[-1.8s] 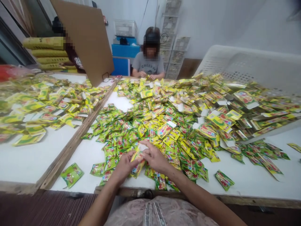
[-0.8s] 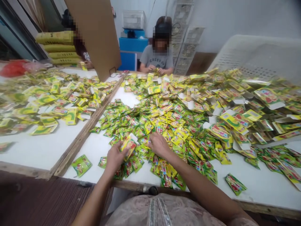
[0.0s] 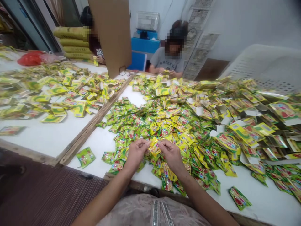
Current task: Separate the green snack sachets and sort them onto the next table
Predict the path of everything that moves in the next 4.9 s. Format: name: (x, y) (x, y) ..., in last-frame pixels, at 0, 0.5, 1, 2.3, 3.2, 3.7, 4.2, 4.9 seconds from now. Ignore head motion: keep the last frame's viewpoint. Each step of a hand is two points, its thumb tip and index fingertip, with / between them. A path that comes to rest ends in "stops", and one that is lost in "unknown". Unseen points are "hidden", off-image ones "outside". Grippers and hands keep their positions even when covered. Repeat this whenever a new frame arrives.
small yellow snack box: hidden hidden (140, 144) (140, 145) (147, 159) (148, 159) stops
green snack sachet: hidden hidden (160, 152) (161, 152) (160, 145) (161, 144) (161, 150) hidden
left hand: (153, 142)/(152, 147) (154, 141)/(152, 141) (146, 146)/(143, 149) (149, 155)/(143, 141) (150, 152)/(150, 150) (153, 153)/(153, 150) stops
right hand: (158, 144)/(157, 149) (155, 141)/(155, 143) (162, 150)/(158, 150) (159, 151)/(158, 152) (159, 145)/(158, 144) (158, 145)/(163, 145) (160, 148)/(164, 149) (158, 153)/(158, 148)

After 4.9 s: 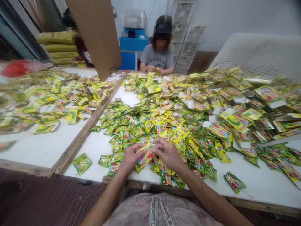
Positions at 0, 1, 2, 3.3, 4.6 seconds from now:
small yellow snack box: (145, 158) hidden (69, 130) stops
small yellow snack box: (220, 131) (221, 129) (151, 153) (134, 153) (139, 157)
yellow-green snack sachet: hidden hidden (171, 131) (156, 139) (144, 143)
left hand: (148, 150)/(148, 147) (112, 120)/(102, 117) (149, 151)/(146, 154) (135, 150)/(133, 147) (142, 151)/(141, 146)
right hand: (152, 150)/(153, 145) (217, 136)/(218, 126) (170, 132)/(172, 132) (151, 143)/(153, 140) (146, 143)/(147, 141)

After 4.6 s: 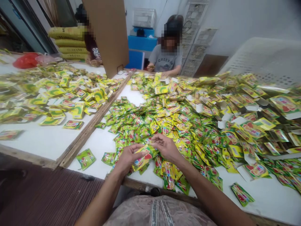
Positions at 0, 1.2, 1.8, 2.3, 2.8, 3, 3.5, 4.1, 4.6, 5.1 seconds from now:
small yellow snack box: (144, 158) (144, 155) (113, 134) (85, 115) stops
small yellow snack box: hidden hidden hidden hidden hidden hidden hidden (208, 111) (168, 132) (159, 147)
yellow snack sachet: hidden hidden hidden (181, 130) (179, 134) (168, 137) (169, 138) (175, 135) (182, 133) (173, 134)
left hand: (147, 152)/(146, 147) (149, 152)/(147, 146) (115, 106)/(101, 101) (165, 132)/(162, 129) (167, 131)/(163, 131) (167, 135)/(164, 135) (169, 142)/(163, 137) (167, 139)/(163, 139) (172, 140)/(165, 130) (160, 144)/(160, 141)
right hand: (152, 144)/(153, 142) (153, 148)/(152, 137) (177, 126)/(180, 120) (185, 129)/(183, 125) (182, 135)/(182, 135) (172, 137)/(172, 137) (166, 140)/(167, 141) (203, 116)/(204, 112) (182, 129)/(178, 130) (170, 135)/(170, 135)

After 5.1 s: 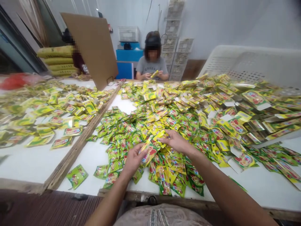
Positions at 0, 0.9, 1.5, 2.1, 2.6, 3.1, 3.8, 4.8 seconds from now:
small yellow snack box: (149, 153) (151, 154) (149, 158) (147, 159) (142, 160) (117, 151) (72, 133) (72, 133)
yellow snack sachet: hidden hidden hidden hidden hidden (196, 143) (153, 147) (155, 150)
left hand: (148, 149)/(149, 146) (149, 151)/(150, 147) (148, 154)/(150, 150) (148, 153)/(150, 149) (147, 155)/(146, 148) (118, 134)/(115, 131) (154, 149)/(153, 149) (161, 150)/(153, 147)
right hand: (156, 139)/(158, 139) (156, 139)/(158, 140) (155, 146)/(157, 147) (147, 155)/(146, 158) (152, 152)/(151, 148) (195, 146)/(194, 139) (154, 147)/(159, 152) (173, 146)/(175, 140)

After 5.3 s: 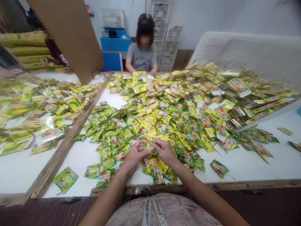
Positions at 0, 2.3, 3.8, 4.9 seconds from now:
small yellow snack box: hidden (194, 106) (145, 146) (141, 153)
yellow snack sachet: (150, 146) hidden (154, 131) hidden
left hand: (152, 149)/(149, 144) (152, 144)/(148, 145) (144, 144)/(143, 141) (141, 144)/(143, 142)
right hand: (149, 144)/(151, 150) (193, 111)/(195, 114) (150, 131)/(150, 131) (144, 147)/(144, 147)

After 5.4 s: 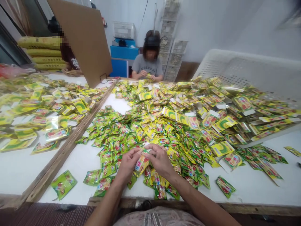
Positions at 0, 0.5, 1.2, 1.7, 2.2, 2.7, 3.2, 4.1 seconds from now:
small yellow snack box: (142, 161) (111, 151) (59, 134) stops
small yellow snack box: hidden hidden hidden hidden (181, 121) (150, 137) (148, 152) (147, 153)
yellow-green snack sachet: hidden (160, 126) (157, 136) (158, 143) (160, 147) (154, 158) (160, 136) (153, 139)
left hand: (144, 152)/(145, 149) (104, 115)/(87, 109) (153, 136)/(149, 131) (156, 143)/(151, 141) (160, 144)/(158, 146) (156, 141)/(154, 141) (149, 151)/(151, 147) (151, 153)/(149, 145)
right hand: (143, 153)/(143, 151) (160, 129)/(159, 120) (159, 135)/(160, 136) (158, 144)/(156, 144) (185, 118)/(189, 116) (154, 162)/(151, 160) (156, 138)/(156, 132) (155, 139)/(156, 140)

